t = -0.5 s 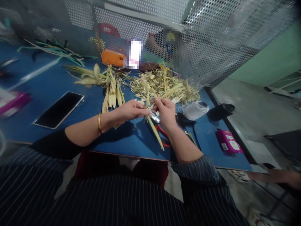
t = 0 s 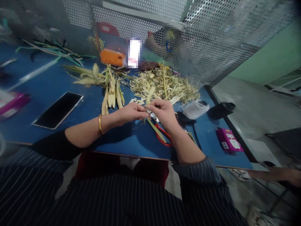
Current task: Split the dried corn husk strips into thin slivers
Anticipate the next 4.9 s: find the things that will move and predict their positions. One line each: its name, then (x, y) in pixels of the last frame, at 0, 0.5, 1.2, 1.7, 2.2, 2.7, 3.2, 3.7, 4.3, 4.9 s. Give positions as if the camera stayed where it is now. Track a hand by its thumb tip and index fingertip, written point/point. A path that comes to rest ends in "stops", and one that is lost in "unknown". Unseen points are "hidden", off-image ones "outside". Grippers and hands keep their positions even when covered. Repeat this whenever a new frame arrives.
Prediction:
thin stem wrapped with corn husk strips: (148, 114) (149, 109) (140, 107) (138, 103) (142, 104) (142, 105) (144, 111) (143, 107) (145, 117) (142, 106)
left hand: (150, 117)/(141, 120) (150, 108)/(147, 114) (145, 101)/(147, 104) (142, 100)/(145, 101) (145, 100)/(142, 105) (144, 103)/(142, 105) (147, 111)/(145, 113) (146, 108)/(141, 114) (147, 119)/(145, 122) (145, 101)/(143, 106)
right hand: (146, 106)/(150, 111) (159, 97)/(157, 101) (140, 112)/(140, 119) (144, 109)/(144, 111) (145, 108)/(146, 113) (143, 107)/(144, 116) (152, 100)/(150, 104) (162, 95)/(157, 106) (147, 103)/(150, 109) (143, 110)/(148, 115)

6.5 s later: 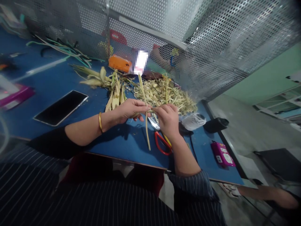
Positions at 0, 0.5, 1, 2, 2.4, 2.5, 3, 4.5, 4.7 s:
thin stem wrapped with corn husk strips: (147, 110) (146, 113) (149, 125) (141, 110) (144, 115) (145, 113) (147, 113) (150, 113) (146, 111)
left hand: (152, 108)/(151, 111) (151, 112)/(147, 116) (155, 126)/(150, 131) (145, 106)/(146, 107) (151, 110)/(148, 113) (151, 109)/(149, 112) (149, 113)/(147, 114) (152, 114)/(149, 116) (149, 110)/(146, 111)
right hand: (155, 111)/(152, 111) (156, 111)/(155, 114) (151, 112)/(149, 112) (141, 126)/(137, 120) (146, 117)/(144, 118) (154, 111)/(154, 115) (155, 110)/(157, 116) (155, 111)/(154, 113) (155, 113)/(154, 113)

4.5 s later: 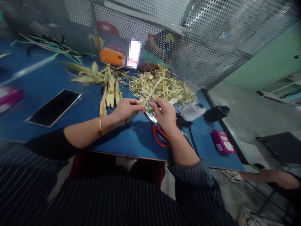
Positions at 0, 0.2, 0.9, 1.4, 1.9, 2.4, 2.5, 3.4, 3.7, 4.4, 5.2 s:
thin stem wrapped with corn husk strips: (145, 107) (141, 104) (139, 102) (141, 104) (143, 106) (146, 110) (146, 111) (143, 122) (145, 118) (143, 113) (140, 108)
left hand: (147, 107)/(144, 110) (144, 103)/(141, 104) (141, 99)/(140, 99) (144, 104)/(142, 105) (145, 107)/(143, 108) (144, 113)/(146, 117) (144, 116)/(146, 120) (152, 129)/(142, 131) (151, 124)/(145, 126) (146, 113)/(141, 116) (143, 108)/(140, 111)
right hand: (150, 104)/(150, 106) (150, 106)/(149, 106) (151, 103)/(149, 104) (154, 103)/(154, 112) (148, 106)/(149, 113) (149, 106)/(151, 111) (151, 104)/(153, 110) (153, 101)/(152, 105) (155, 102)/(152, 99) (151, 106)/(150, 111) (133, 119)/(133, 121)

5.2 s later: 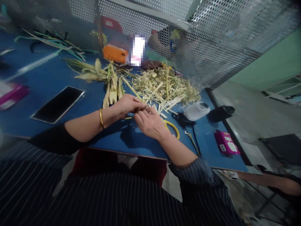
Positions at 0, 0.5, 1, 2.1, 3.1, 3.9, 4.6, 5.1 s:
thin stem wrapped with corn husk strips: (143, 106) (142, 102) (143, 103) (146, 104) (149, 108) (152, 117) (154, 116) (146, 103)
left hand: (147, 106)/(143, 109) (150, 102)/(144, 105) (147, 100)/(146, 104) (150, 103)/(143, 108) (153, 109)/(143, 115) (152, 119)/(144, 124) (153, 117)/(145, 122) (148, 95)/(146, 107)
right hand: (136, 118)/(136, 119) (135, 123)/(134, 125) (135, 124)/(135, 126) (150, 106)/(150, 109) (155, 99)/(154, 107) (152, 101)/(156, 108) (156, 99)/(159, 108) (150, 107)/(155, 112)

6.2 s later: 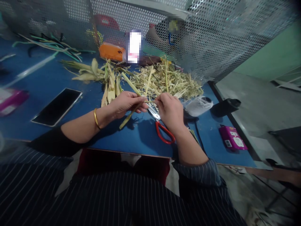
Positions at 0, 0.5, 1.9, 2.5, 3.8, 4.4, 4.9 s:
thin stem wrapped with corn husk strips: (144, 100) (143, 100) (143, 101) (146, 109) (148, 110) (142, 103) (145, 104)
left hand: (149, 97)/(145, 105) (148, 99)/(146, 104) (149, 101)/(146, 104) (151, 108)/(148, 109) (151, 109)/(148, 112) (147, 102)/(145, 102) (148, 103)/(146, 104)
right hand: (156, 101)/(156, 105) (156, 100)/(157, 104) (145, 107)/(147, 112) (150, 99)/(151, 104) (156, 97)/(152, 99) (143, 110)/(145, 115) (152, 99)/(151, 104)

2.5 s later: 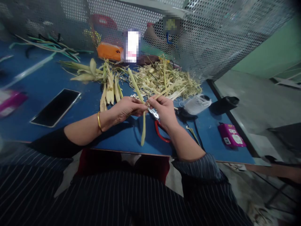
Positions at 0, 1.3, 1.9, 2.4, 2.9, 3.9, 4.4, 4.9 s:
thin stem wrapped with corn husk strips: (145, 108) (147, 109) (141, 102) (144, 103) (146, 108) (149, 96) (145, 100) (142, 102)
left hand: (150, 107)/(147, 108) (150, 108)/(147, 111) (146, 101)/(144, 102) (147, 102)/(145, 103) (149, 107)/(147, 111) (129, 79)/(126, 75) (145, 100)/(145, 102) (144, 104)/(146, 103)
right hand: (149, 98)/(150, 103) (154, 96)/(150, 98) (142, 109)/(145, 115) (150, 98)/(150, 103) (154, 96)/(156, 105) (159, 95)/(157, 99) (153, 99)/(150, 101) (150, 100)/(149, 103)

